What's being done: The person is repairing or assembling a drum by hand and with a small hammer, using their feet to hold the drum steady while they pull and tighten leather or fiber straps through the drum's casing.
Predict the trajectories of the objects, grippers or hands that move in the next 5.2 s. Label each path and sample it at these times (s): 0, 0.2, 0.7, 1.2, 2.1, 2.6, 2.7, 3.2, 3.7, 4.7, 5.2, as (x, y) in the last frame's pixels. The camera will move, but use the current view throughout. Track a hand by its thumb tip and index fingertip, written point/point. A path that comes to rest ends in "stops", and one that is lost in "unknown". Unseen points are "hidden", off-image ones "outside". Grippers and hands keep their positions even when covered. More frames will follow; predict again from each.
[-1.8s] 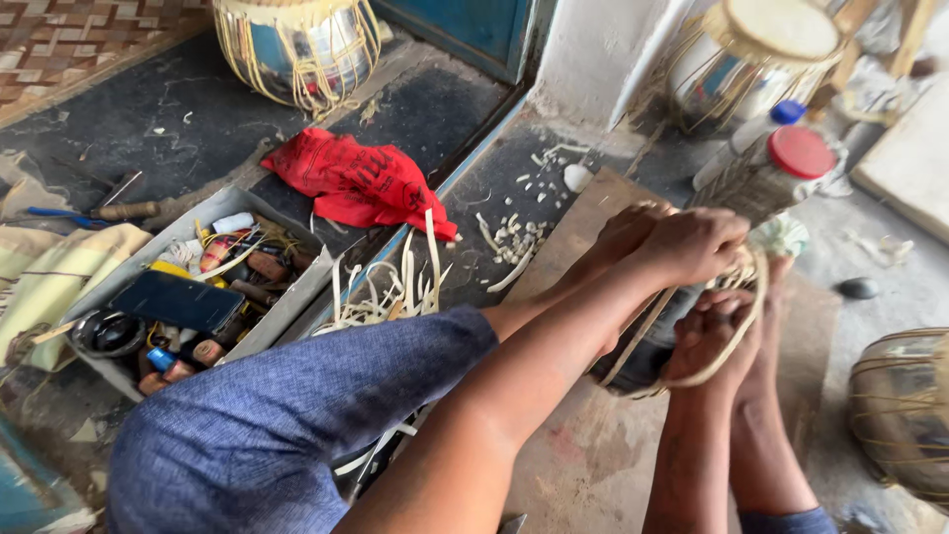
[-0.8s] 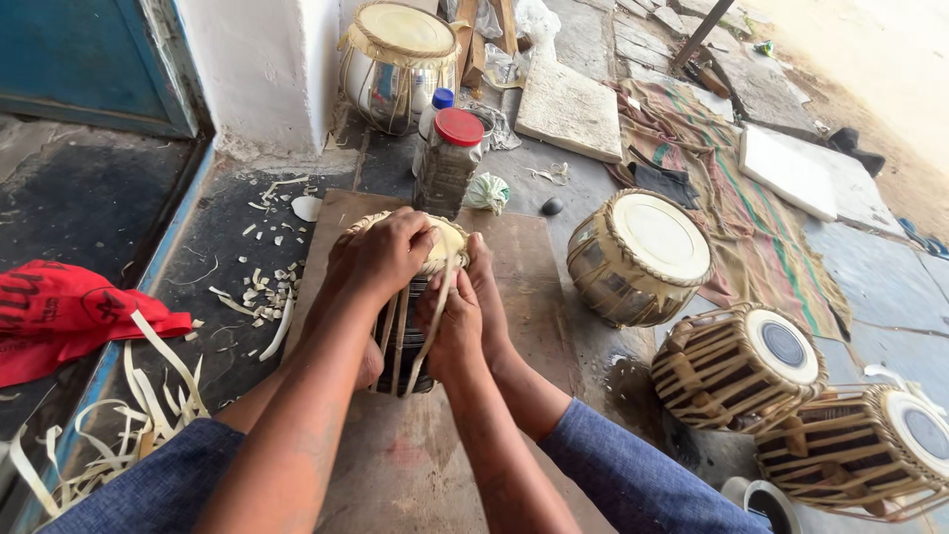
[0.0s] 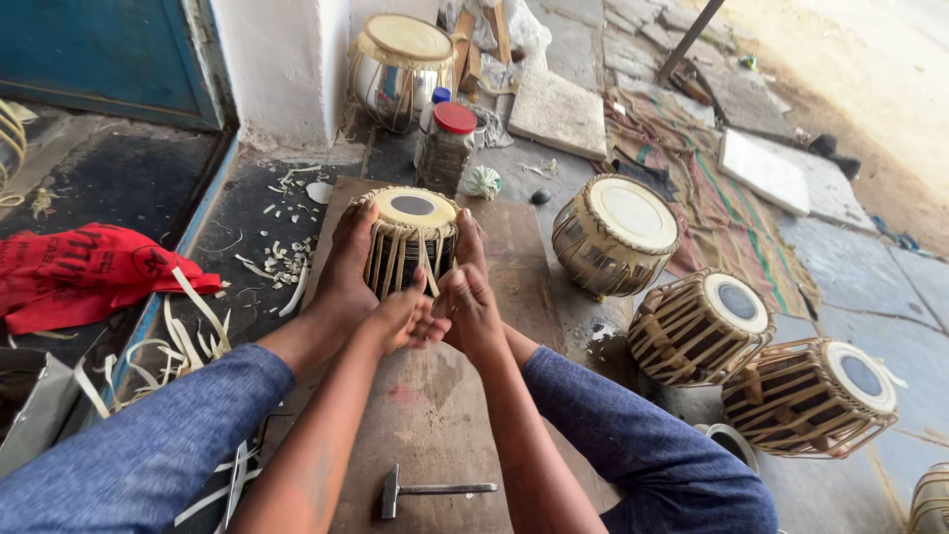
small black tabla drum with leather straps: (409, 245) (412, 248) (419, 227) (411, 223) (416, 238) (412, 227) (411, 237) (406, 243) (414, 255) (409, 268) (412, 266)
small metal hammer with hooked handle: (427, 490) (427, 490) (427, 490) (427, 490) hidden hidden hidden (452, 346) (436, 361) (426, 382) (499, 426)
left hand: (418, 272)/(436, 314) (427, 235)/(445, 264) (433, 235)/(440, 235) (424, 261)/(434, 268) (414, 285)/(392, 216) (439, 277)/(420, 222) (437, 294)/(424, 231) (425, 284)/(410, 229) (421, 299)/(406, 233) (424, 322)/(421, 321) (426, 322)/(423, 322)
right hand: (454, 274)/(442, 287) (448, 294)/(435, 309) (452, 270)/(446, 284) (428, 309)/(427, 318) (442, 243)/(409, 248) (440, 235)/(409, 234) (440, 245)/(411, 246) (448, 355)/(456, 356) (428, 377)/(437, 379) (419, 376)/(425, 383) (496, 417)/(489, 414)

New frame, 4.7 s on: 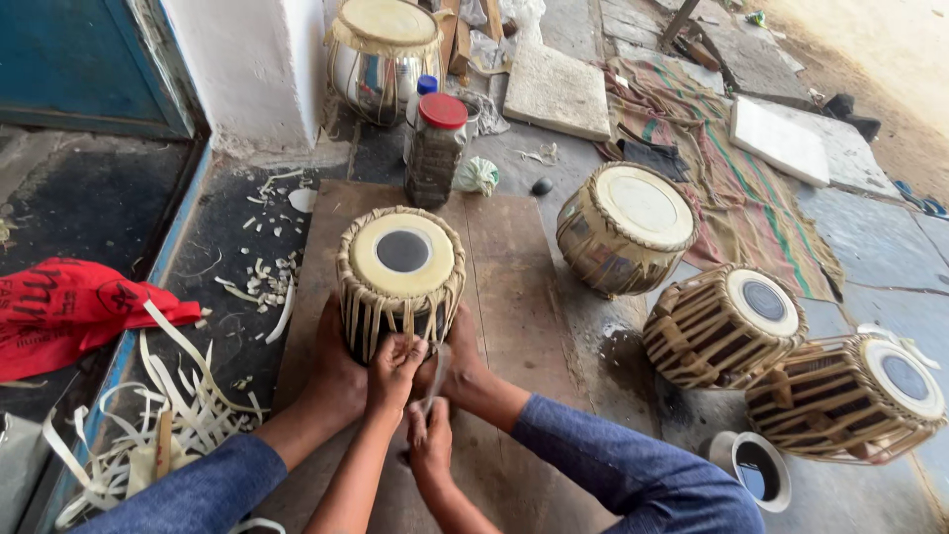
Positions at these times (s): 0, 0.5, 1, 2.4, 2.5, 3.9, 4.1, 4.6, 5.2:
small black tabla drum with leather straps: (400, 282) (404, 280) (390, 291) (417, 251) (411, 257) (407, 271) stops
small metal hammer with hooked handle: (427, 398) (508, 450) outside (438, 242) (413, 242) (448, 389) (441, 418) (443, 393) (443, 406)
left hand: (420, 341)/(417, 338) (422, 341)/(419, 340) (408, 324)/(408, 338) (432, 301)/(425, 301) (430, 305)/(422, 303) (407, 321)/(410, 323) (408, 327)/(407, 329) (424, 327)/(418, 328) (413, 317)/(399, 333)
right hand: (418, 398)/(425, 404) (503, 449)/(495, 442) outside (450, 255)/(453, 249) (430, 255)/(431, 251) (436, 411)/(435, 404) (423, 426)/(434, 449) (414, 430)/(429, 443) (420, 443)/(434, 466)

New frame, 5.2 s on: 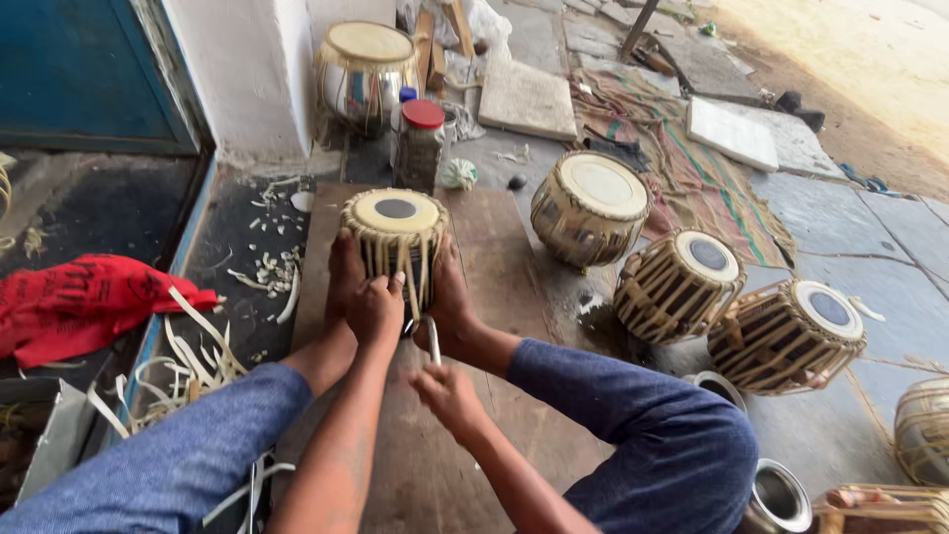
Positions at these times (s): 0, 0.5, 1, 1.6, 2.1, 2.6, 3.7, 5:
small black tabla drum with leather straps: (394, 249) (391, 246) (390, 221) (395, 232) (386, 247) (390, 238) (380, 262) (391, 230)
small metal hammer with hooked handle: (433, 350) (418, 355) (422, 318) (430, 282) (436, 347) (430, 286) (427, 381) (430, 269)
left hand: (404, 282)/(393, 299) (417, 260)/(418, 271) (423, 244)/(411, 251) (404, 249)/(409, 267) (402, 263)/(374, 267) (411, 287)/(402, 295) (405, 291)/(413, 301) (406, 250)/(404, 265)
right hand: (414, 383)/(427, 402) (387, 387)/(402, 400) (405, 355)/(418, 371) (400, 334)/(411, 336) (419, 379)/(426, 393) (403, 341)/(407, 341) (398, 428)/(411, 431) (399, 322)/(411, 324)

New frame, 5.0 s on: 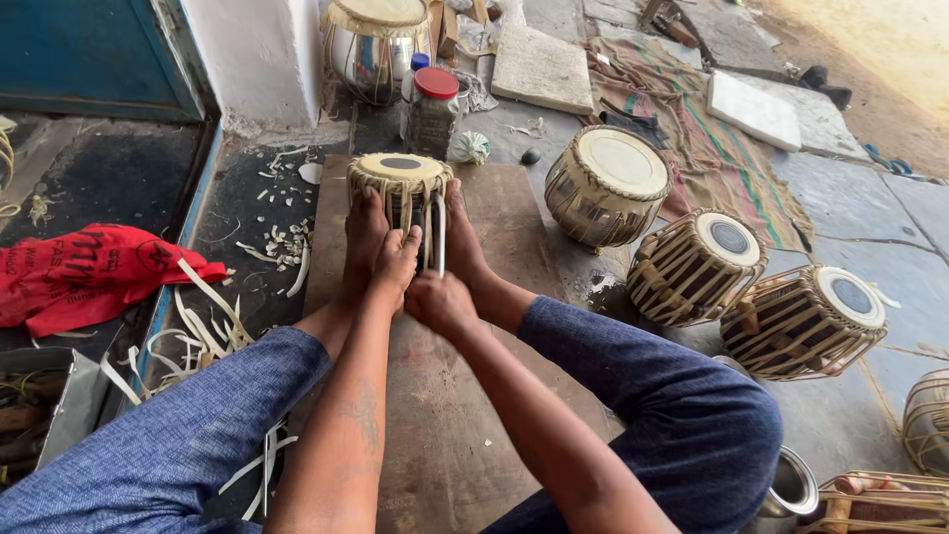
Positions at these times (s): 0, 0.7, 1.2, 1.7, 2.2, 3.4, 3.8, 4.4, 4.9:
small black tabla drum with leather straps: (400, 208) (388, 205) (401, 235) (387, 216) (398, 215) (394, 215) (396, 222) (399, 214) (392, 202)
small metal hammer with hooked handle: (440, 249) (443, 336) (435, 319) (428, 337) (429, 324) (434, 299) (445, 334) (428, 338) (430, 313)
left hand: (415, 229)/(413, 244) (432, 272)/(417, 288) (412, 282)/(407, 295) (415, 235)/(414, 252) (424, 240)/(414, 255) (412, 260)/(402, 269) (406, 286)/(394, 299) (415, 238)/(410, 249) (420, 233)/(407, 235)
right hand: (408, 302)/(420, 304) (424, 385)/(433, 391) (394, 356)/(402, 351) (410, 385)/(421, 393) (416, 373)/(439, 383) (412, 348)/(424, 353) (431, 378)/(447, 393) (400, 378)/(415, 382) (408, 358)/(425, 367)

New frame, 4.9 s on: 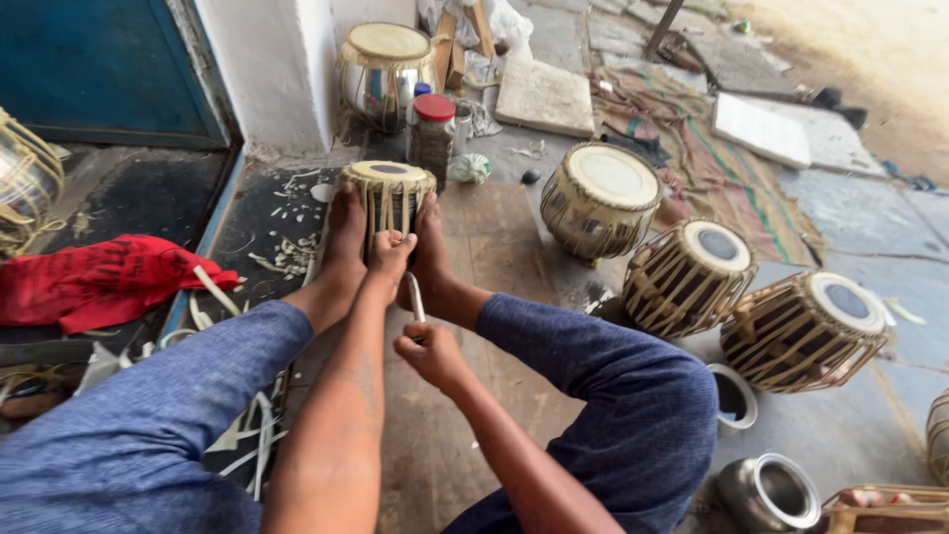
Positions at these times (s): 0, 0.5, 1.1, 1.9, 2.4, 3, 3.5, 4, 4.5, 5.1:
small black tabla drum with leather straps: (389, 211) (392, 219) (389, 219) (382, 231) (387, 229) (387, 220) (391, 222) stops
small metal hammer with hooked handle: (417, 306) (443, 253) (439, 329) (417, 289) (416, 349) (386, 404) (431, 434) stops
left hand: (414, 239)/(403, 241) (407, 239)/(404, 249) (403, 260)/(397, 273) (377, 265)/(376, 280) (404, 232)/(410, 244) (396, 216)/(395, 224) (398, 215)/(397, 226) (394, 216)/(395, 226) (402, 228)/(406, 237) (403, 235)/(405, 242)
right hand: (397, 348)/(414, 357) (408, 290)/(417, 295) (422, 362)/(432, 375) (402, 314)/(405, 322) (394, 378)/(416, 384) (414, 179)/(379, 186) (399, 326)/(402, 324) (379, 337)/(381, 338) (384, 344)/(374, 333) (387, 327)/(386, 318)

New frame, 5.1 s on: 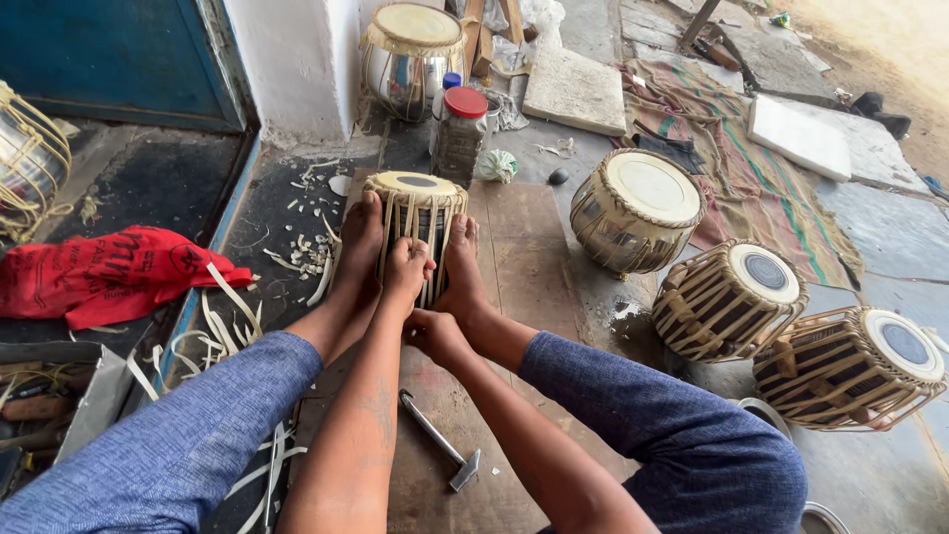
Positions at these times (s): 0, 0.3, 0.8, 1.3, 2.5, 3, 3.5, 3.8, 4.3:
small black tabla drum with leather straps: (414, 234) (414, 238) (420, 257) (417, 292) (417, 286) (409, 283) (407, 264) (405, 258) (402, 257)
small metal hammer with hooked handle: (440, 442) (440, 442) (440, 442) (440, 442) (440, 442) (440, 442) (441, 461) (446, 427) (457, 351)
left hand: (426, 244)/(426, 251) (433, 243)/(430, 247) (400, 239)/(387, 233) (430, 317)/(404, 254) (418, 246)/(371, 204) (398, 231)/(356, 208) (421, 254)/(417, 247) (432, 266)/(421, 269) (436, 255)/(419, 271)
right hand: (404, 340)/(403, 331) (393, 344)/(385, 346) (404, 349)/(407, 356) (404, 400)/(409, 403) (417, 369)/(425, 391) (439, 400)/(441, 383) (445, 464)/(447, 448) (444, 391)/(430, 397) (442, 324)/(448, 328)

